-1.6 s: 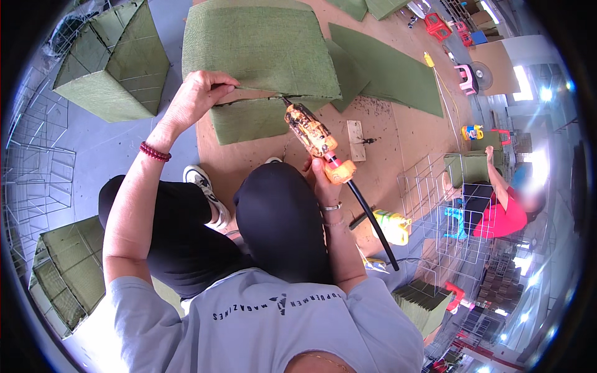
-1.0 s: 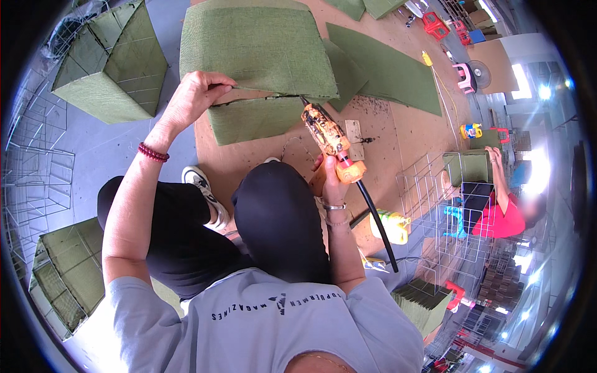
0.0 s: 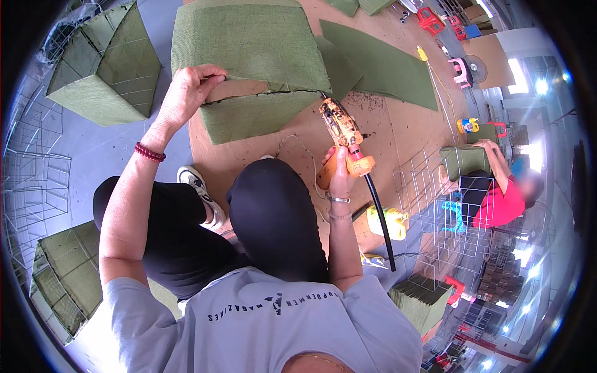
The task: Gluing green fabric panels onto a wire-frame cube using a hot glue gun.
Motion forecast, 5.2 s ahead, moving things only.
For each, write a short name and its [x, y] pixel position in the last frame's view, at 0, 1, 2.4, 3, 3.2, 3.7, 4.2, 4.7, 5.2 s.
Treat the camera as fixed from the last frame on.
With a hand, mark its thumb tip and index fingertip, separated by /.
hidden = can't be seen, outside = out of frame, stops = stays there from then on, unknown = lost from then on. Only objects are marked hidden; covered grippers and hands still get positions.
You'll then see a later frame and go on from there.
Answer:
orange hot glue gun: [345, 133] [334, 133] [308, 134] [298, 130] [292, 125] [284, 116] [287, 116] [284, 112] [294, 114]
green fabric panel: [247, 46] [243, 46] [253, 45] [257, 43] [259, 42] [261, 43] [263, 41] stops
left hand: [221, 78]/[223, 75] [220, 77]/[222, 73] [213, 81]/[215, 75] stops
right hand: [342, 148]/[336, 146] [327, 149]/[327, 148] [299, 156]/[301, 156] [305, 157]/[299, 142] [311, 148]/[296, 135] [297, 139]/[288, 127] [299, 136]/[293, 126] [298, 133]/[293, 120] [306, 132]/[300, 125]

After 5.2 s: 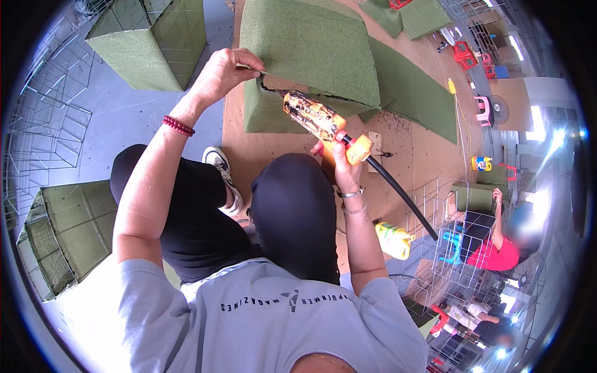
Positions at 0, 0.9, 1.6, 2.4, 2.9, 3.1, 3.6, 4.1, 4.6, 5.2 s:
orange hot glue gun: [323, 124] [333, 128] [346, 131] [341, 134] [355, 137] [355, 137] [354, 136] [362, 139] [358, 138] [354, 135]
green fabric panel: [310, 48] [311, 48] [316, 49] stops
right hand: [332, 142]/[325, 136] [343, 146]/[332, 143] [354, 149]/[341, 147] [346, 153]/[339, 152] [365, 155]/[353, 148] [362, 154]/[353, 149] [358, 154]/[351, 151] [369, 154]/[358, 150] [365, 154]/[354, 152] [360, 152]/[349, 148]

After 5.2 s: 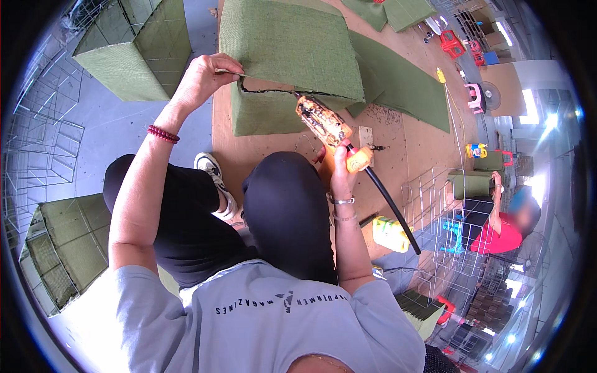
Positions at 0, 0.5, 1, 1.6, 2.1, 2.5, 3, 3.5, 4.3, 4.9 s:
orange hot glue gun: [331, 130] [332, 131] [366, 161] [356, 183] [360, 180] [365, 185] [373, 171] [373, 171] [366, 182] [362, 186]
green fabric panel: [289, 48] [290, 47] [286, 47] [280, 58] [285, 61] [300, 62] [291, 59] stops
left hand: [235, 77]/[241, 72] [237, 77]/[242, 72] [225, 80]/[230, 75] [199, 91]/[209, 86] [208, 94]/[216, 89] [215, 80]/[223, 73] [216, 96]/[225, 89] [207, 104]/[224, 94] [211, 111]/[222, 99] [210, 110]/[220, 99]
right hand: [339, 146]/[328, 144] [339, 149]/[339, 143] [387, 175]/[360, 161] [360, 184]/[357, 183] [367, 181]/[363, 180] [360, 181]/[355, 182] [358, 123]/[366, 107] [310, 122]/[312, 97] [359, 189]/[359, 188] [349, 189]/[346, 189]

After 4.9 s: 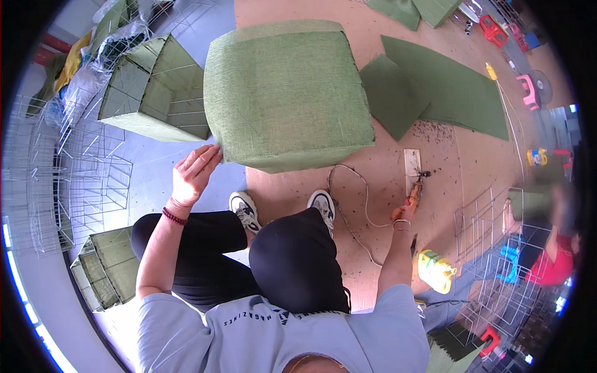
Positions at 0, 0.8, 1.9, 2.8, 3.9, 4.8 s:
orange hot glue gun: [411, 200] [358, 193] [307, 199] [285, 209] [266, 129] [365, 116]
green fabric panel: [285, 93] [282, 87] [281, 88] [282, 87] [273, 85] [277, 87]
left hand: [212, 163]/[218, 154] [218, 154]/[224, 143] [220, 151]/[226, 143] [221, 154]/[227, 143] [219, 157]/[225, 143] [214, 154]/[223, 142]
right hand: [397, 204]/[396, 204] [369, 202]/[345, 191] [319, 205]/[296, 200] [299, 215]/[289, 211] [295, 136]/[316, 127] [375, 122]/[387, 121]

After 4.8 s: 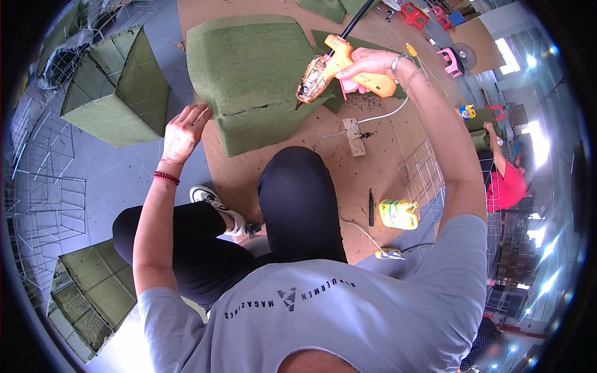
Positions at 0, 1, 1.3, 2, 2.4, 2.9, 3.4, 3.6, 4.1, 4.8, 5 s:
orange hot glue gun: [334, 70] [379, 101] [369, 148] [380, 161] [352, 132] [387, 148] [385, 163] [377, 164] [309, 147] [309, 138] [311, 136]
left hand: [199, 123]/[208, 110] [208, 139]/[208, 134] [283, 133]/[278, 114] [322, 141]/[321, 144] [273, 169]/[270, 166] [283, 110]/[299, 84] [305, 98]/[315, 80] [290, 109]/[285, 110] [244, 169]/[244, 170] [181, 121]/[191, 121] [186, 125]/[191, 124]
right hand: [338, 77]/[344, 79] [388, 109]/[384, 104] [375, 159]/[370, 153] [384, 172]/[376, 168] [353, 150]/[357, 138] [382, 164]/[385, 158] [381, 177]/[384, 170] [371, 179]/[373, 170] [309, 161]/[305, 155] [307, 151]/[300, 147] [311, 150]/[303, 146]

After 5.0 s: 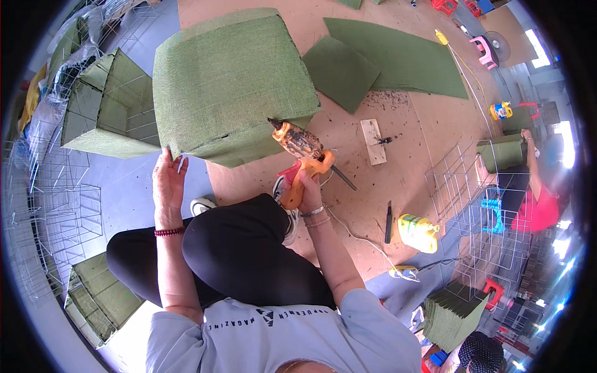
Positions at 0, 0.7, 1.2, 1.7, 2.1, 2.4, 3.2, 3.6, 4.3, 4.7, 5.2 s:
orange hot glue gun: [305, 152] [335, 145] [320, 152] [338, 148] [345, 153] [343, 151] [359, 157] [343, 157] [328, 158] [348, 161] [332, 154]
left hand: [161, 152]/[169, 148] [164, 152]/[167, 152] [165, 152]/[170, 151] [165, 153]/[170, 152] [166, 152]/[171, 152] [167, 152]/[172, 152] [169, 151]/[174, 150] [169, 150]/[174, 149] [169, 151]/[174, 149] [165, 153]/[170, 154] [201, 148]/[198, 145]
right hand: [302, 171]/[297, 163] [331, 160]/[323, 154] [319, 169]/[313, 161] [339, 162]/[325, 158] [341, 167]/[334, 163] [336, 167]/[338, 161] [336, 180]/[346, 160] [325, 179]/[329, 165] [315, 177]/[317, 167] [332, 175]/[335, 165] [319, 175]/[322, 164]

